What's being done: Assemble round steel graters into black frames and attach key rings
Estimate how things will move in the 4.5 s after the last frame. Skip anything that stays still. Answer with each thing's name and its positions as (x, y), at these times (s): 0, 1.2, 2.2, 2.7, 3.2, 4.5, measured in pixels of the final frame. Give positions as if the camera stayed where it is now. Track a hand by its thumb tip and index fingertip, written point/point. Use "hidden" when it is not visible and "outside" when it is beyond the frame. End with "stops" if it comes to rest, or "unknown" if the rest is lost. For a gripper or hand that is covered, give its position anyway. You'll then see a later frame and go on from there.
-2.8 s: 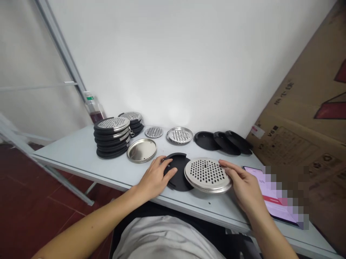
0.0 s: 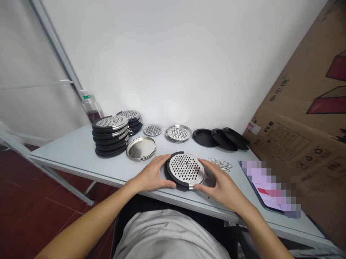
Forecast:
round perforated steel grater: (187, 169) (186, 168) (186, 155) hidden hidden hidden
round black plastic frame: (182, 173) (182, 171) (176, 162) (181, 163) (182, 170) (181, 169)
left hand: (176, 189)/(174, 155) (176, 187)/(172, 154) (172, 171)/(172, 162) (168, 164)/(166, 150) (170, 167)/(166, 161) (170, 165)/(169, 156)
right hand: (197, 184)/(198, 159) (194, 182)/(197, 160) (211, 166)/(208, 156) (194, 183)/(196, 158) (193, 188)/(194, 162) (232, 171)/(227, 155)

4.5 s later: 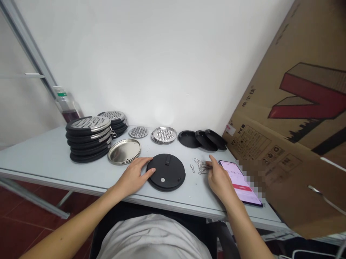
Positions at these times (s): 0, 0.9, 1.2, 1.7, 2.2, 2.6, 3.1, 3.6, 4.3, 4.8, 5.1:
small metal key ring clip: hidden hidden hidden hidden (202, 159) (210, 150) (206, 152) (199, 155) (165, 162) (165, 161) (169, 156)
left hand: (154, 168)/(154, 159) (194, 157)/(197, 157) (197, 163)/(197, 158) (190, 161)/(193, 162) (190, 165)/(191, 164) (206, 156)/(205, 152) (200, 164)/(197, 159) (195, 159)/(194, 154) (164, 162)/(164, 163) (164, 162)/(165, 163) (163, 161)/(165, 154)
right hand: (212, 170)/(208, 155) (208, 169)/(204, 170) (206, 168)/(204, 165) (201, 163)/(197, 164) (204, 158)/(200, 157) (213, 148)/(209, 150) (206, 153)/(205, 154) (203, 157)/(200, 155) (171, 164)/(165, 164) (170, 165)/(163, 159) (175, 160)/(171, 157)

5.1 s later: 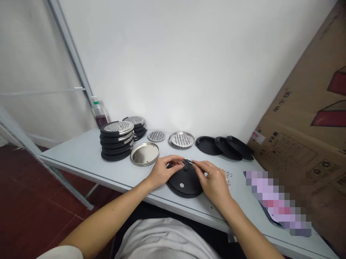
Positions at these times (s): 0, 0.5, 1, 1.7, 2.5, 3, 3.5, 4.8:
small metal key ring clip: (189, 161) (188, 167) (188, 169) (187, 170) (186, 169) (187, 169) (185, 166) (187, 160)
left hand: (183, 166)/(184, 159) (184, 169)/(190, 165) (187, 174)/(190, 166) (187, 173)/(191, 166) (187, 173)/(190, 165) (187, 174)/(190, 166) (185, 169)/(189, 160) (186, 161)/(189, 159)
right hand: (195, 166)/(190, 162) (191, 169)/(185, 169) (190, 169)/(184, 172) (189, 170)/(188, 180) (190, 171)/(185, 178) (190, 171)/(187, 180) (190, 169)/(184, 169) (192, 163)/(188, 164)

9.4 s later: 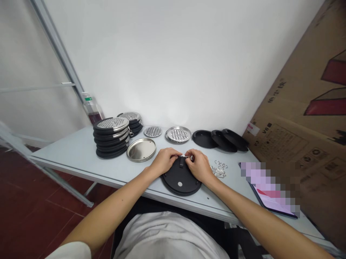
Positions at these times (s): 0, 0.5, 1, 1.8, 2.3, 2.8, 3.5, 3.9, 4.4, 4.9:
round perforated steel grater: hidden hidden hidden hidden hidden (176, 160) (182, 159) stops
round black plastic frame: (182, 176) (182, 176) (182, 176) (183, 174) (175, 157) (173, 164) (179, 164) stops
left hand: (177, 157)/(184, 155) (177, 157)/(184, 156) (178, 155)/(182, 153) (186, 201)/(188, 170) (169, 160)/(172, 154) (163, 153)/(161, 143) (176, 177)/(171, 158) (177, 178)/(172, 157) (176, 177)/(171, 159) (174, 177)/(169, 159)
right hand: (190, 159)/(186, 157) (190, 158)/(186, 155) (192, 158)/(188, 153) (191, 155)/(189, 159) (194, 147)/(188, 152) (187, 154)/(186, 157) (191, 153)/(193, 159) (196, 147)/(190, 146) (200, 144)/(194, 147) (203, 147)/(201, 145)

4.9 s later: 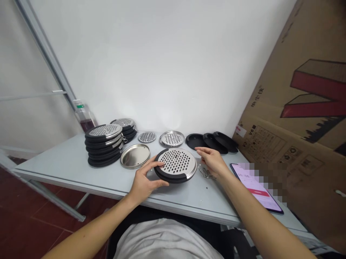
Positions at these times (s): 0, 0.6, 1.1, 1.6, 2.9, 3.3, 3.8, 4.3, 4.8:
round perforated steel grater: (177, 163) (180, 164) (133, 120) (109, 124) (106, 125) stops
round black plastic frame: (174, 168) (176, 170) (130, 124) (106, 128) (103, 129) stops
shallow round steel tray: (135, 155) (135, 155) (135, 155) (135, 155) (135, 155) (135, 155) (137, 152) (174, 163) (176, 174)
left hand: (168, 183)/(162, 164) (171, 188)/(165, 166) (126, 134)/(120, 124) (100, 132)/(95, 126) (94, 135)/(93, 127) (135, 150)/(133, 150) (146, 156)/(146, 158) (180, 178)/(184, 181) (175, 197)/(177, 180)
right hand: (196, 150)/(194, 149) (190, 171)/(184, 167) (181, 195)/(179, 175) (180, 194)/(179, 175) unknown

